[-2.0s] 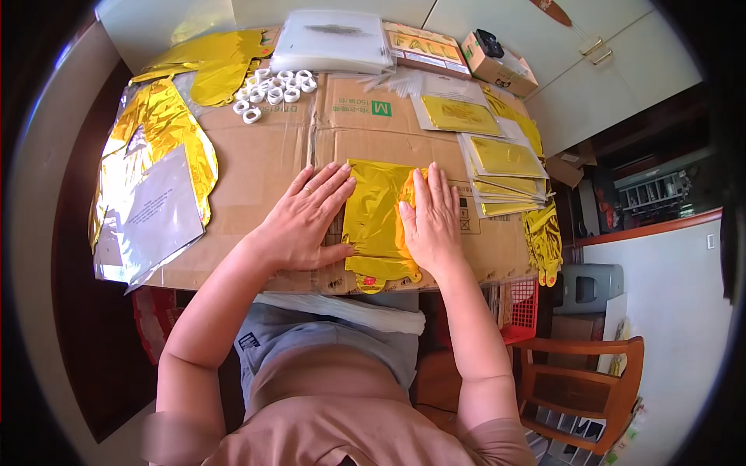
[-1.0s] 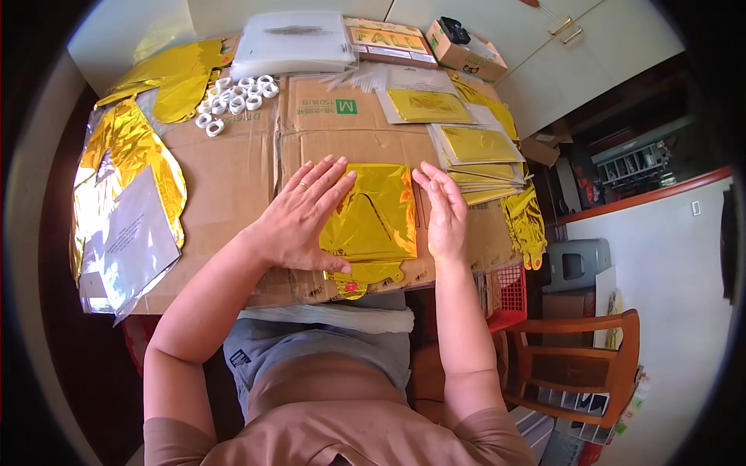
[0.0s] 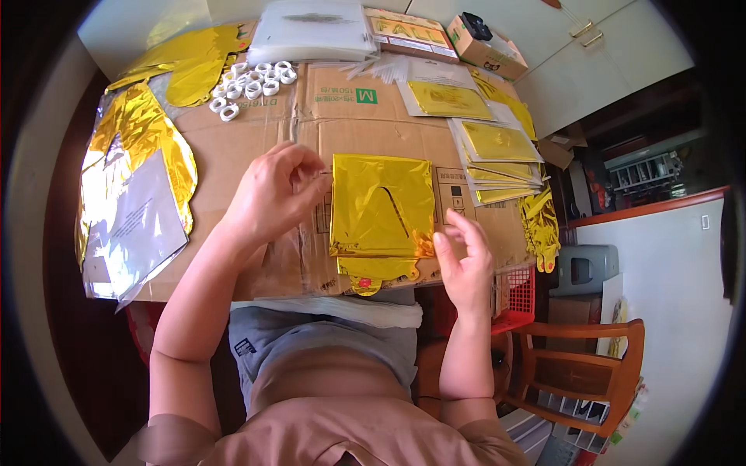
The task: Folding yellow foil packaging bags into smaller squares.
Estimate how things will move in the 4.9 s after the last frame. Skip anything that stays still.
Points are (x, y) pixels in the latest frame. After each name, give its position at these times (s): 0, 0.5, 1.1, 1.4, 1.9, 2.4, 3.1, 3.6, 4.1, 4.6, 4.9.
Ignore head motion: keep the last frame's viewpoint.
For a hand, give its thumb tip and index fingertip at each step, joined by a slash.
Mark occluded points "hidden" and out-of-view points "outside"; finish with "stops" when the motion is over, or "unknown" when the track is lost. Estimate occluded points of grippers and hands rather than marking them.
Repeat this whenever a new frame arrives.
left hand: (322, 179)/(315, 167) (332, 251)/(323, 243) (331, 239)/(319, 245) (331, 241)/(322, 249) (333, 240)/(329, 247) (335, 251)/(332, 254) (336, 252)/(326, 259) (334, 253)/(323, 263) (335, 251)/(318, 262) stops
right hand: (437, 235)/(452, 210) (426, 249)/(438, 226) (423, 235)/(430, 218) (427, 241)/(433, 239) (423, 238)/(426, 243) (429, 235)/(434, 244) stops

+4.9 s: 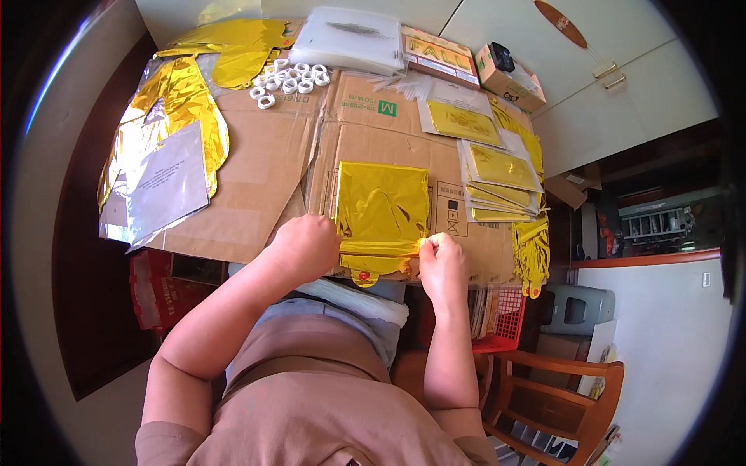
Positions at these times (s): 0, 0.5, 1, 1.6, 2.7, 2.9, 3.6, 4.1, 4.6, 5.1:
left hand: (336, 239)/(318, 250) (331, 237)/(319, 241) (330, 236)/(320, 240) (360, 220)/(359, 175) (357, 215)/(356, 169) (353, 207)/(358, 162) (344, 243)/(357, 210) (333, 219)/(348, 195) (349, 212)/(351, 233) (355, 210)/(359, 222)
right hand: (427, 238)/(428, 246) (425, 241)/(428, 248) (415, 238)/(431, 233) (379, 198)/(397, 162) (376, 247)/(380, 221) (371, 256)/(370, 236) (379, 258)/(383, 235) (377, 250)/(376, 233) (384, 241)/(379, 225) (384, 245)/(386, 222)

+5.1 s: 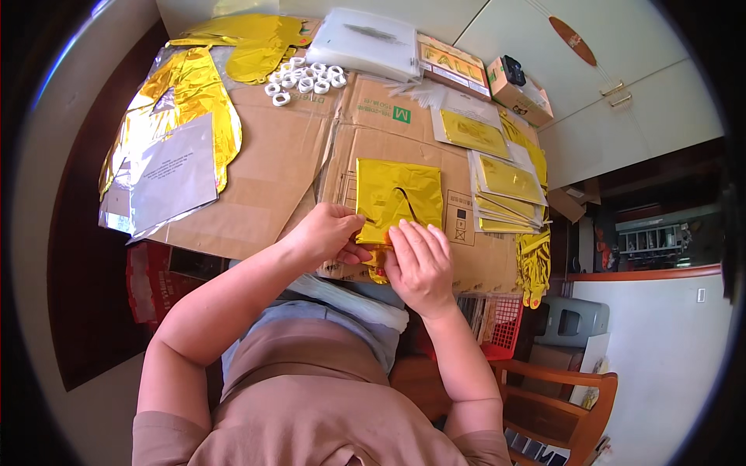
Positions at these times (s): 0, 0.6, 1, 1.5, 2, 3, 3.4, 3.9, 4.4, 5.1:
folded gold foil balloon: (397, 212) (399, 214) (397, 213) (399, 214) (398, 214) (398, 210) (397, 206) (391, 203) stops
left hand: (366, 214)/(368, 226) (363, 213)/(368, 225) (360, 213)/(367, 225) (363, 216)/(368, 227) (361, 216)/(366, 229) (363, 217)/(368, 223) (365, 214)/(364, 217) (367, 217)/(385, 181) (364, 210)/(366, 158) (366, 214)/(362, 157)
right hand: (393, 250)/(396, 227) (454, 245)/(450, 249) (448, 230)/(446, 232) (442, 234)/(444, 237) (441, 234)/(444, 235) (438, 225)/(445, 209) (436, 223)/(444, 205) (426, 218)/(435, 202) (425, 205)/(433, 190) (427, 205)/(433, 189)

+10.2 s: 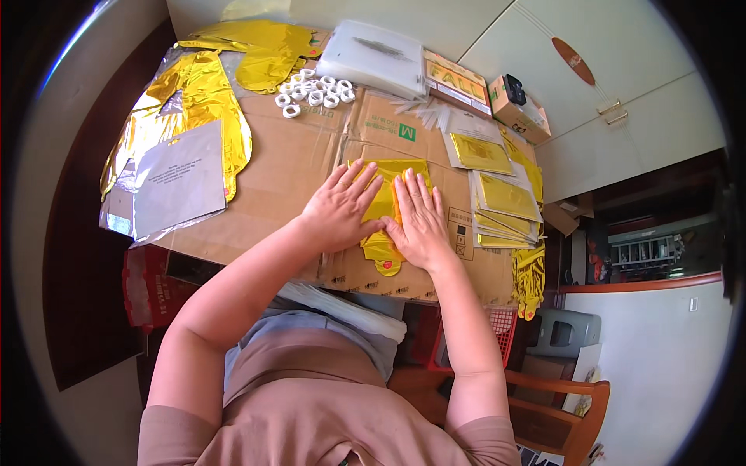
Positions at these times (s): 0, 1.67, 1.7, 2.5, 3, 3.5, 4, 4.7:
folded gold foil balloon: (389, 212) (390, 209) (390, 209) (391, 210) (388, 217) (381, 225) (380, 228) (388, 226)
left hand: (381, 222)/(378, 175) (389, 219)/(400, 181) (389, 219)/(399, 181) (387, 219)/(400, 182) (380, 229)/(395, 193) (372, 254)/(388, 202) (375, 259)/(392, 201) (371, 231)/(386, 198)
right hand: (384, 219)/(401, 177) (427, 186)/(432, 179) (426, 186)/(431, 179) (428, 203)/(428, 194) (396, 256)/(418, 231) (408, 258)/(433, 234) (407, 255)/(422, 234) (375, 264)/(394, 246)

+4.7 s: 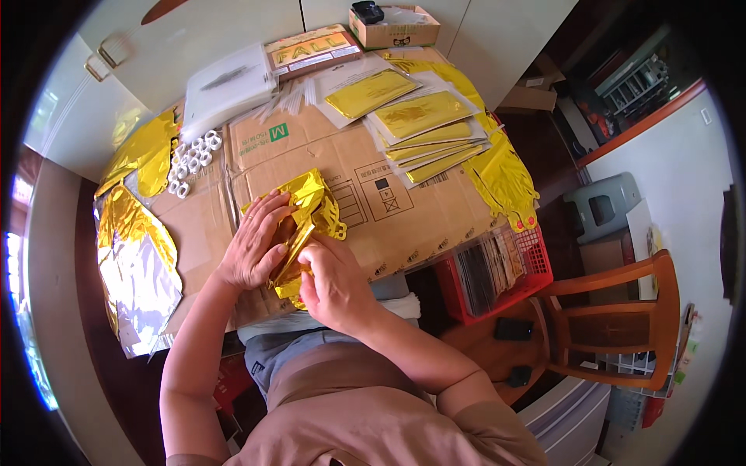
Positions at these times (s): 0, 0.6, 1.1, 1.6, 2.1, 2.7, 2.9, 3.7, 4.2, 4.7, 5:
left hand: (286, 247)/(288, 206) (298, 253)/(292, 207) (303, 251)/(294, 201) (306, 251)/(294, 198) (312, 282)/(297, 208) (317, 261)/(307, 211) (309, 248)/(306, 214) (288, 242)/(288, 211) (301, 246)/(298, 211) (327, 259)/(309, 216) (323, 258)/(306, 216)
right hand: (305, 275)/(303, 251) (368, 215)/(364, 198) (356, 217)/(340, 196) (361, 219)/(343, 205) (360, 225)/(352, 208) (351, 235)/(347, 226) (350, 221)/(337, 202) (352, 227)/(332, 210) (351, 209)/(338, 191) (317, 161)/(319, 149) (304, 167)/(316, 165)

